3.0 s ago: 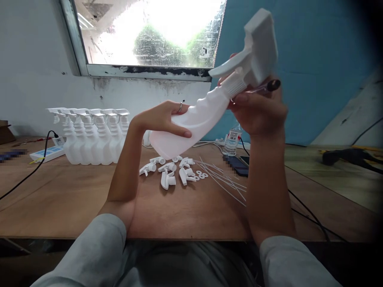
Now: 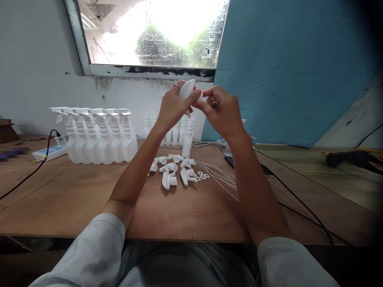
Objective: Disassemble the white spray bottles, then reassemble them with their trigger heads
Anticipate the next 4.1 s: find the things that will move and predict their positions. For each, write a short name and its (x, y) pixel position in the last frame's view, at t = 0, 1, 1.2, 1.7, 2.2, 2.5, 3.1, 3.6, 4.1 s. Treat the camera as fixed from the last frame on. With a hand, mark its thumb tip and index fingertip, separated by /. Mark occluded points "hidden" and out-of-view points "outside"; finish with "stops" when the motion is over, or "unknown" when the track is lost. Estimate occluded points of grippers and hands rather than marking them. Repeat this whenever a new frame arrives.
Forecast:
white trigger spray head: (187, 90) (186, 111) (192, 110) (142, 96) (154, 98) (171, 104) (182, 111) (179, 109) (178, 107)
thin white dip tube: (239, 130) (238, 112) (248, 112) (265, 75) (231, 157) (221, 180) stops
clear-handled screwdriver: (214, 105) (196, 126) (198, 128) (319, 106) (227, 125) (234, 109) (214, 110) (208, 110) (208, 109)
left hand: (200, 89)/(195, 92) (195, 91)/(184, 107) (197, 90)/(187, 107) (143, 73)/(141, 85) (160, 68)/(153, 91) (179, 81)/(172, 97) (189, 104)/(182, 104) (186, 99)/(178, 103) (183, 96)/(178, 101)
right hand: (192, 101)/(202, 103) (186, 120)/(197, 130) (197, 121)/(203, 131) (261, 85)/(290, 130) (212, 123)/(225, 134) (232, 85)/(225, 113) (204, 107)/(204, 114) (198, 104)/(199, 115) (196, 103)/(200, 112)

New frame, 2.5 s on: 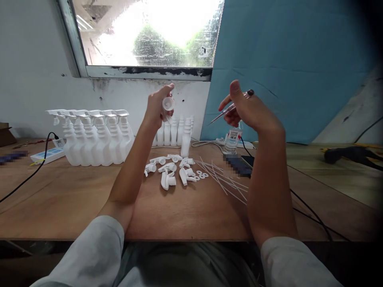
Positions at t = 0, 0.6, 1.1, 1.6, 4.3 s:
white trigger spray head: (168, 104) (178, 111) (176, 109) (174, 107) (165, 159)
clear-handled screwdriver: (230, 108) (210, 109) (204, 109) (204, 108) (208, 118)
left hand: (175, 81)/(168, 97) (186, 104)/(179, 104) (182, 98)/(175, 102) (180, 96)/(174, 101) (176, 164)/(174, 157)
right hand: (227, 84)/(222, 112) (200, 106)/(200, 113) (194, 104)/(196, 114) (192, 102)/(197, 112) (194, 114)/(204, 124)

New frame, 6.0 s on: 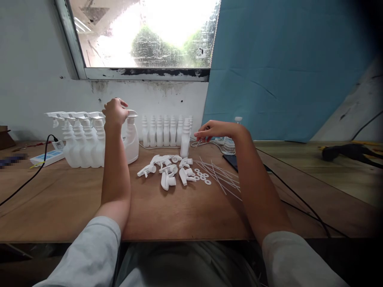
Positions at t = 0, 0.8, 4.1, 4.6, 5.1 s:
clear-handled screwdriver: (202, 134) (241, 85) (278, 94) (233, 102) (211, 106)
white plastic bottle: (130, 143) (193, 130) (176, 140) stops
white trigger spray head: (127, 114) (236, 63) (321, 33) (231, 62) (185, 96)
thin white dip tube: hidden hidden (250, 109) (224, 123) hidden
left hand: (130, 112)/(128, 108) (203, 96)/(196, 81) (182, 138)/(174, 137) (170, 105)/(169, 110) (196, 99)/(188, 85)
right hand: (193, 138)/(199, 143) (212, 79)/(218, 85) (354, 20)/(275, 55) (237, 71)/(237, 86) (195, 102)/(192, 105)

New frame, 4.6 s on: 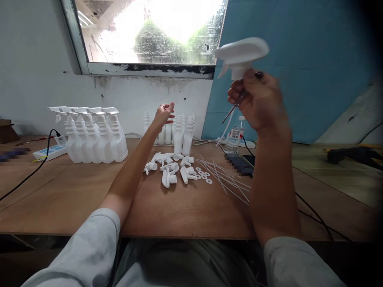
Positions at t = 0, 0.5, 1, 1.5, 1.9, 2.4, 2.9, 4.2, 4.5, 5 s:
clear-handled screwdriver: (239, 100) (217, 103) (204, 102) (212, 105) (227, 128) (232, 122) (214, 104) (200, 101) (199, 106) (193, 105)
white trigger spray head: (242, 54) (193, 90) (185, 95) (183, 89) (166, 85) (177, 106) (175, 110) (172, 105) (174, 105) (170, 104)
thin white dip tube: (229, 121) hidden hidden hidden (231, 141) (231, 179) hidden hidden hidden hidden
left hand: (174, 102)/(172, 107) (201, 96)/(193, 81) (198, 90)/(186, 96) (196, 81)/(186, 95) (173, 72)/(166, 88) (180, 97)/(178, 103) (182, 99)/(179, 105) (175, 92)/(173, 101) (178, 95)/(173, 101) (169, 88)/(168, 98)
right hand: (246, 66)/(244, 82) (200, 98)/(197, 102) (187, 104)/(199, 115) (186, 100)/(211, 114) (203, 111)/(218, 121) (215, 104)/(214, 113) (220, 83)/(210, 104) (208, 79)/(192, 99) (203, 86)/(193, 106) (201, 86)/(187, 101)

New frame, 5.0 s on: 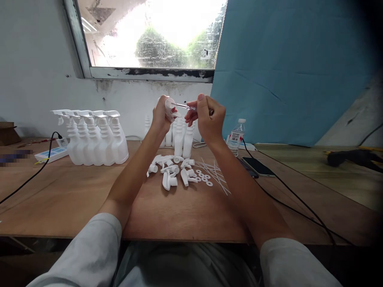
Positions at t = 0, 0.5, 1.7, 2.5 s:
clear-handled screwdriver: (193, 108) (203, 106) (202, 110) (221, 147)
white trigger spray head: (170, 108) (174, 113) (180, 120) (159, 147)
left hand: (170, 92)/(169, 101) (179, 102)/(176, 108) (187, 112)/(181, 118) (168, 141)/(162, 146)
right hand: (201, 91)/(187, 105) (212, 86)/(197, 106) (210, 94)/(203, 108) (223, 137)/(219, 148)

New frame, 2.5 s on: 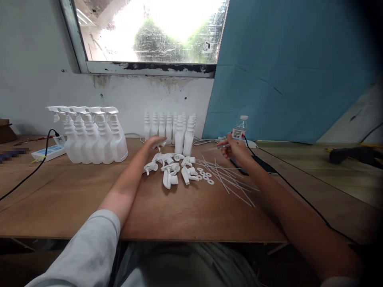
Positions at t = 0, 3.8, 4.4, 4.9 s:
clear-handled screwdriver: (223, 144) (185, 199) stops
white plastic bottle: (118, 143) (161, 131) (188, 129) (225, 121)
white trigger spray head: (111, 111) (162, 96) (199, 71) (273, 59)
right hand: (225, 134)/(221, 146) (156, 95)/(166, 103) (187, 77)/(192, 82) (264, 60)/(250, 71)

